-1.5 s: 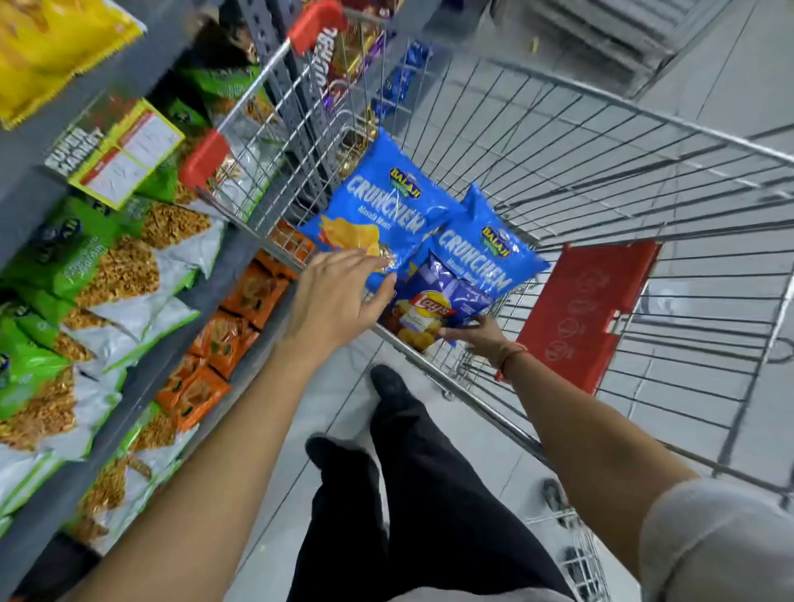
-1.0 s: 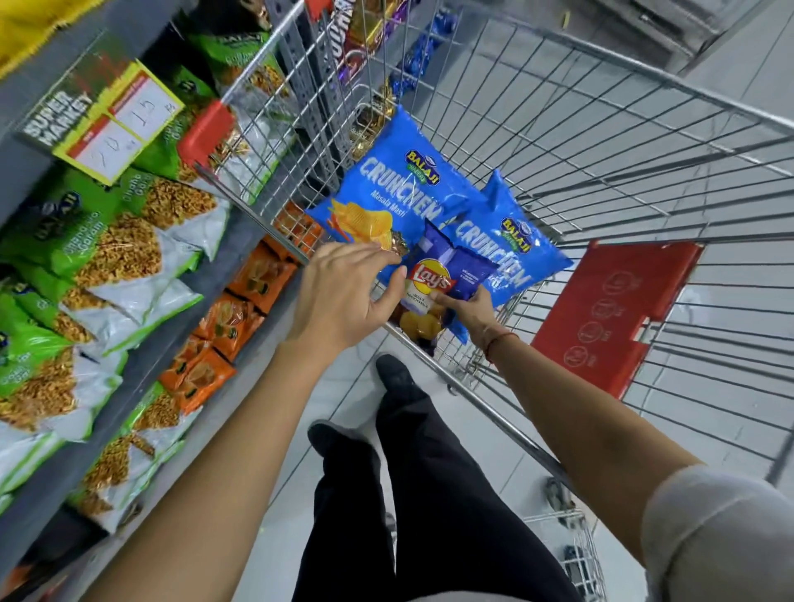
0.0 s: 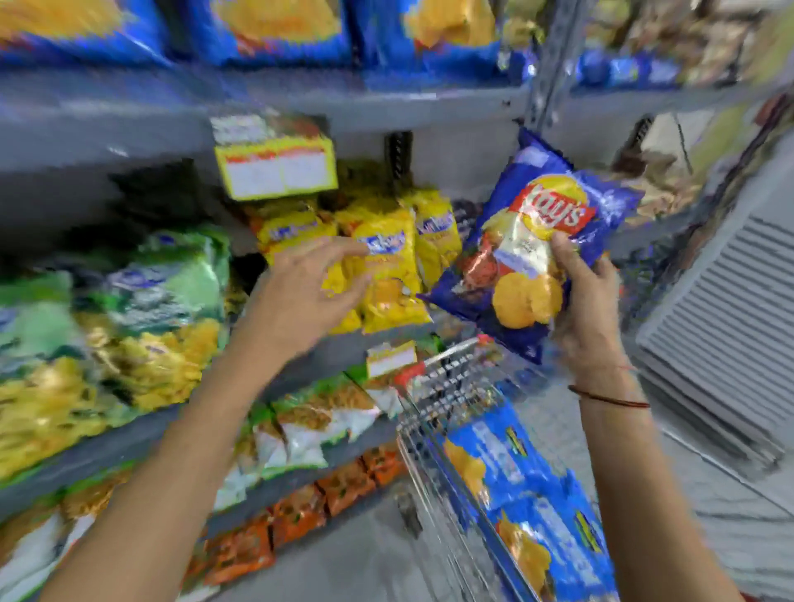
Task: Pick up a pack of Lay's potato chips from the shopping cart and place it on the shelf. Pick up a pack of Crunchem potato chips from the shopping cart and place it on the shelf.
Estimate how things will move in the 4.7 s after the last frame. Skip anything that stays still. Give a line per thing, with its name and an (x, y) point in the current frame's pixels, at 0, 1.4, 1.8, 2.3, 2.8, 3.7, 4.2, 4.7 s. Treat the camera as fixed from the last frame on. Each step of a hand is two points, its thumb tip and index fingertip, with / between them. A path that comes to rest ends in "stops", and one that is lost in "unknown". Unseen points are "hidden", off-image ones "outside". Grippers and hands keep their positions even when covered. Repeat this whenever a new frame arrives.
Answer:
dark blue Lay's chip bag: (531, 246) outside outside stops
blue Crunchem chip bag: (496, 457) (496, 457) (496, 457) (496, 457) (496, 457) (489, 453) (516, 400) (579, 248)
left hand: (373, 275)/(370, 256) outside outside (271, 200)/(266, 189) (485, 390)/(483, 377) (475, 455)/(454, 428) (496, 417)/(492, 402) (554, 279)/(530, 252)
right hand: (550, 240)/(551, 233) outside outside (394, 190)/(408, 169) (548, 440)/(556, 440) (501, 451)/(518, 472) (524, 401)/(538, 401) (587, 243)/(613, 237)

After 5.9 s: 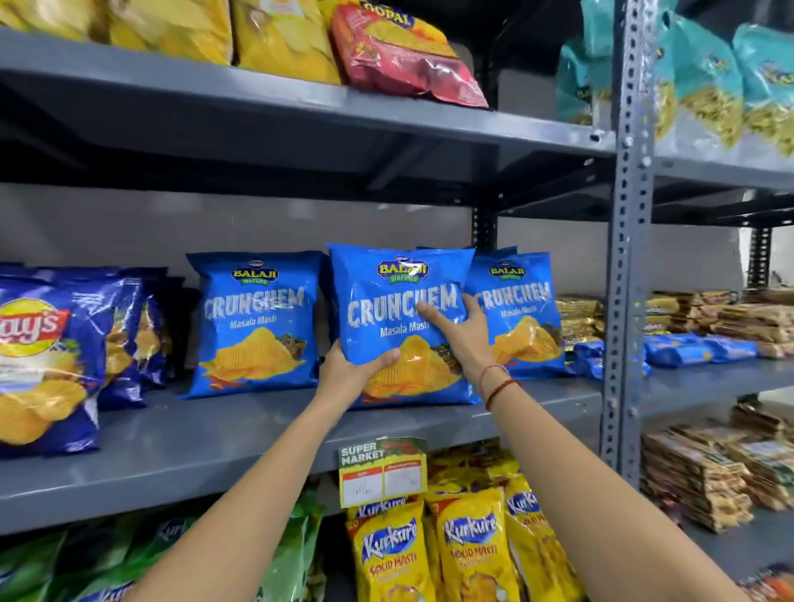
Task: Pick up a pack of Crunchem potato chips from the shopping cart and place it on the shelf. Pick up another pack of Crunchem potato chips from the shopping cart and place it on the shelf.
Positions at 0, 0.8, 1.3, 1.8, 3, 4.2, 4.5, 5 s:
blue Crunchem chip bag: outside outside outside outside outside (373, 296) (275, 313) (255, 337)
left hand: (401, 351)/(370, 335) (424, 375)/(397, 347) outside outside outside (339, 317)/(291, 297) (228, 306)/(230, 307) (220, 320)/(210, 326)
right hand: (414, 304)/(439, 304) (498, 387)/(513, 373) outside outside outside (416, 281)/(418, 291) (308, 281)/(316, 297) (288, 297)/(304, 330)

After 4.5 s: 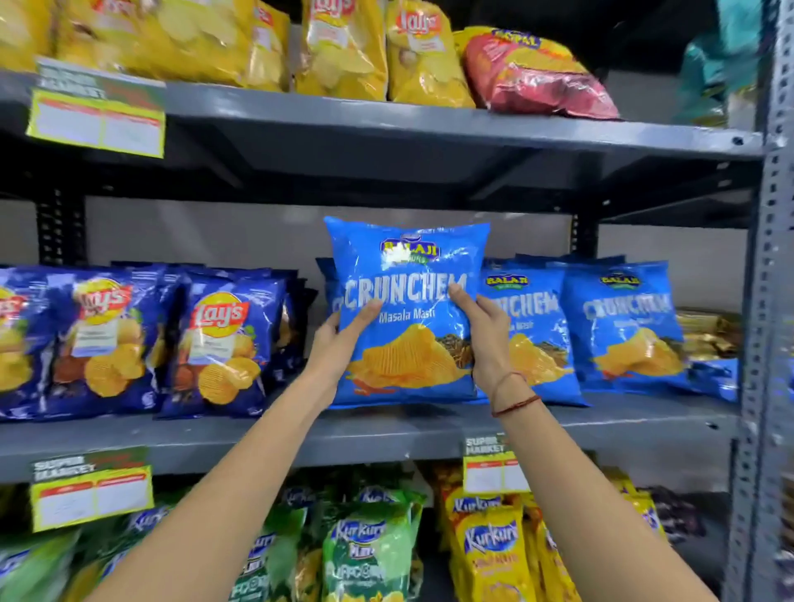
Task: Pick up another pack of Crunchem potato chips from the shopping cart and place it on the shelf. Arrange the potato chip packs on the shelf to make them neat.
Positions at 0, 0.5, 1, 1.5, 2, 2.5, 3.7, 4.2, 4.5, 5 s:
dark blue Lay's chip bag: (223, 345) (223, 345) (223, 345) (240, 342) (231, 330) (230, 332) (206, 340) stops
blue Crunchem chip bag: (527, 333) (527, 333) (527, 333) (527, 333) (527, 333) (527, 333) (527, 333) (527, 333) (527, 333) (509, 334)
blue Crunchem chip bag: (407, 313) (380, 332) stops
left hand: (380, 304)/(371, 305) (359, 316)/(350, 321) (337, 350)/(309, 331) (182, 408)/(160, 402) (159, 426)/(149, 437) (159, 425)/(149, 434) (370, 340)/(360, 329) (370, 342)/(335, 321) (384, 309)/(348, 288) (525, 335)/(458, 315)
right hand: (446, 285)/(445, 299) (414, 299)/(426, 330) (407, 303)/(439, 290) (229, 370)/(274, 341) (200, 390)/(245, 351) (197, 388)/(246, 355) (380, 329)/(407, 317) (385, 333)/(420, 313) (443, 314)/(473, 296) (527, 315)/(586, 310)

